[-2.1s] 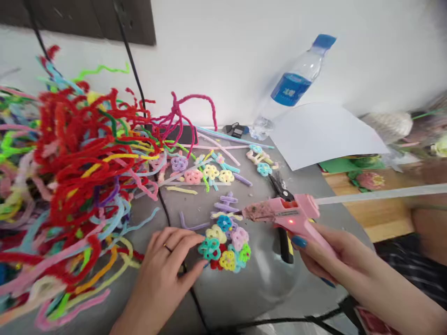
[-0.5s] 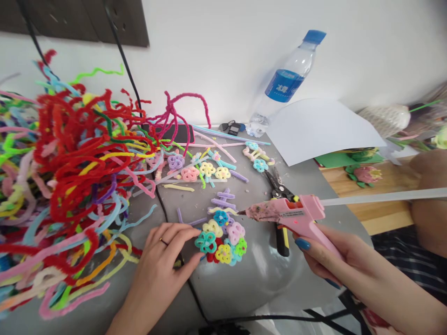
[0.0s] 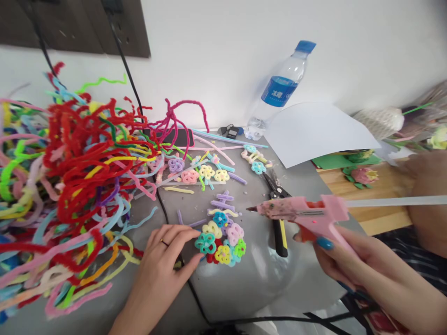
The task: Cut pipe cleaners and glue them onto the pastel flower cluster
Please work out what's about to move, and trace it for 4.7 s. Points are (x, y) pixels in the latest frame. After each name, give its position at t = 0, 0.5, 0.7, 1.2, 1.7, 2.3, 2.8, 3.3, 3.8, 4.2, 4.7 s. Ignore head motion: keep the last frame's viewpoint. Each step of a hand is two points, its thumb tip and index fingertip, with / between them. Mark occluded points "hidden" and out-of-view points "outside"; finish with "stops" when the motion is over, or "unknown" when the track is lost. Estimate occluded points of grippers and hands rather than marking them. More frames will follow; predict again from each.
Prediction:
pink hot glue gun: (311, 213) (345, 215) (356, 216) (332, 194) (328, 195) stops

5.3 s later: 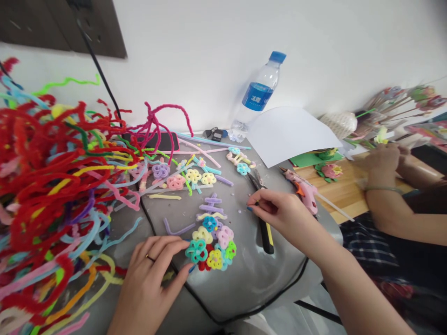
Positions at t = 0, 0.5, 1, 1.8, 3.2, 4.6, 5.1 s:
right hand: (253, 206)/(250, 210) (249, 209)/(245, 215) (248, 211)/(244, 214) (225, 212)/(223, 219) (240, 192)/(238, 196) (211, 213)/(210, 218) (206, 214)/(204, 220)

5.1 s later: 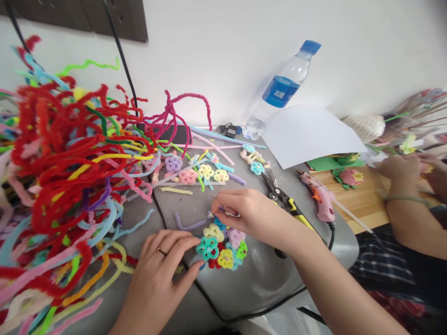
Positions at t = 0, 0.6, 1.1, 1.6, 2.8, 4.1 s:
left hand: (194, 251)/(199, 244) (193, 251)/(198, 245) (192, 250)/(199, 244) (193, 250)/(199, 244) (193, 250)/(199, 244) (177, 234)/(185, 236)
right hand: (218, 211)/(216, 217) (234, 201)/(233, 208) (275, 198)/(272, 198) (251, 199)/(247, 202) (219, 213)/(216, 219) (282, 223)/(294, 244)

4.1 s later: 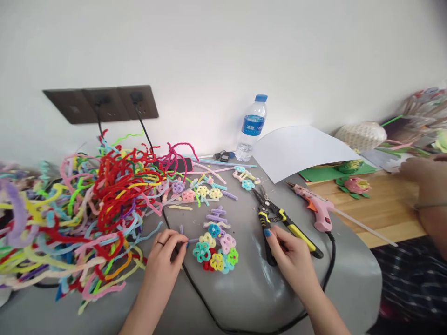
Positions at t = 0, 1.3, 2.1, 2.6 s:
short bent purple pipe cleaner: (186, 240) (183, 221) stops
left hand: (180, 240)/(186, 243) (167, 254)/(178, 252) (151, 276)/(165, 273) (138, 246)/(146, 247)

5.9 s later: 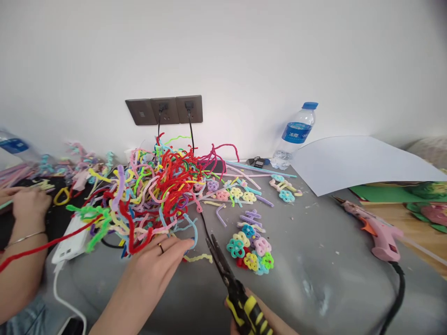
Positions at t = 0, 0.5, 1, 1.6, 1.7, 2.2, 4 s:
black and yellow pliers: (235, 288) (208, 273) (218, 269) (213, 273) (213, 273) (218, 255) (270, 262)
light blue pipe cleaner: (192, 238) (182, 239) (182, 233) (183, 237) (183, 237) (182, 225) (186, 227)
left hand: (175, 248)/(193, 246) (169, 241)/(179, 244) (173, 231)/(177, 238) (177, 234)/(175, 238) (176, 233)/(176, 239) (171, 227)/(177, 231) (197, 248)/(202, 253)
right hand: (228, 296)/(221, 311) (223, 332)/(207, 294) (212, 281)/(208, 295) (208, 303)/(204, 281) (213, 315)/(204, 282) (216, 308)/(214, 284) (268, 313)/(250, 284)

